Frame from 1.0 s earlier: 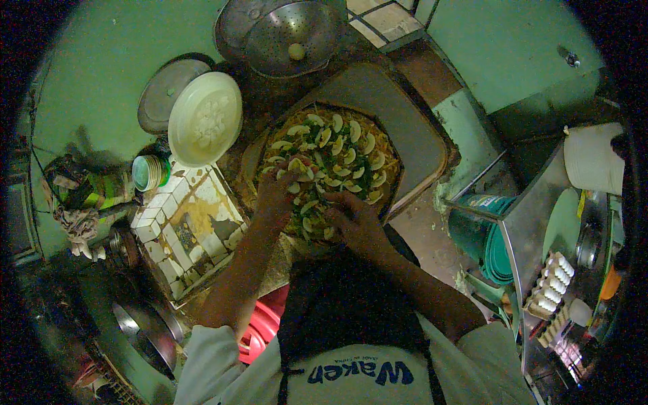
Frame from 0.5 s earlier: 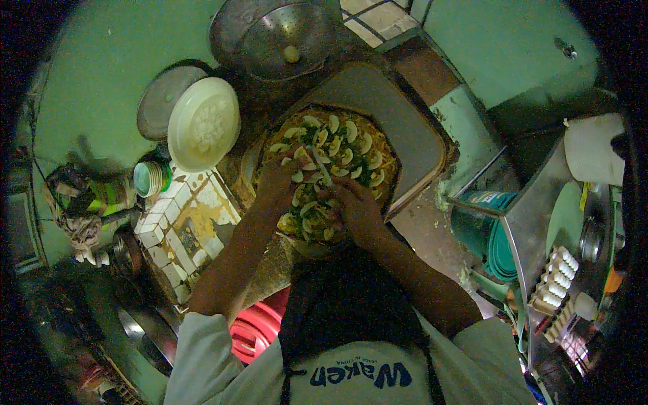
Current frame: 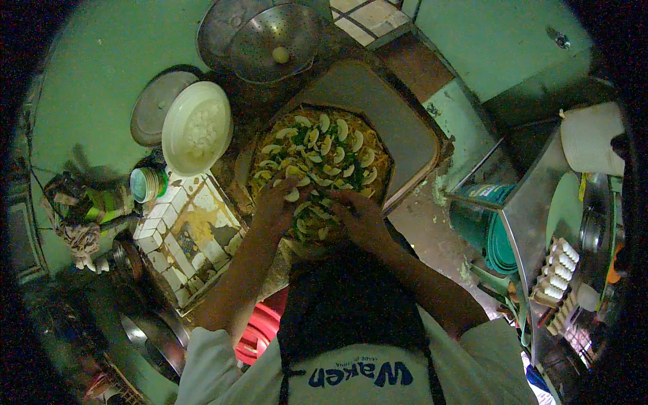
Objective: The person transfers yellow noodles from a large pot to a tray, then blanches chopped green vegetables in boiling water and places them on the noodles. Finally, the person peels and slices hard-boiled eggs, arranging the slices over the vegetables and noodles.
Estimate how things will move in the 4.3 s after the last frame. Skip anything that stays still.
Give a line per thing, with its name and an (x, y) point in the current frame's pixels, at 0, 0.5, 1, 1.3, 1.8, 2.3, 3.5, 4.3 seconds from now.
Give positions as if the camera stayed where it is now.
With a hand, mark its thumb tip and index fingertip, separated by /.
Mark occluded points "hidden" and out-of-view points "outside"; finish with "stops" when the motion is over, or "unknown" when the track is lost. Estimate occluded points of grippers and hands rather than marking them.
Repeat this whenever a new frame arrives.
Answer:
round platter of noodles topped with greens and egg slices: (319, 172) (319, 172) (319, 172) (319, 172) (319, 172) (319, 172) (319, 172) (305, 190)
small knife: (323, 191) (333, 188) (347, 153) (355, 134) (366, 106) hidden hidden hidden
cut hard-boiled egg pieces: (295, 182) (309, 186) (273, 150) (271, 56) (282, 61) stops
left hand: (295, 176)/(295, 169) (306, 178)/(306, 174) (273, 149)/(271, 135) (273, 47)/(274, 48) (221, 130)/(225, 128) (257, 201)/(272, 199) (248, 218)/(246, 208) (240, 216)/(259, 202)
right hand: (335, 205)/(334, 192) (346, 209)/(345, 195) (389, 172)/(385, 164) (394, 122)/(390, 113) (388, 117)/(383, 103) (392, 120)/(396, 110) (392, 134)/(394, 138) (373, 148)/(367, 136)

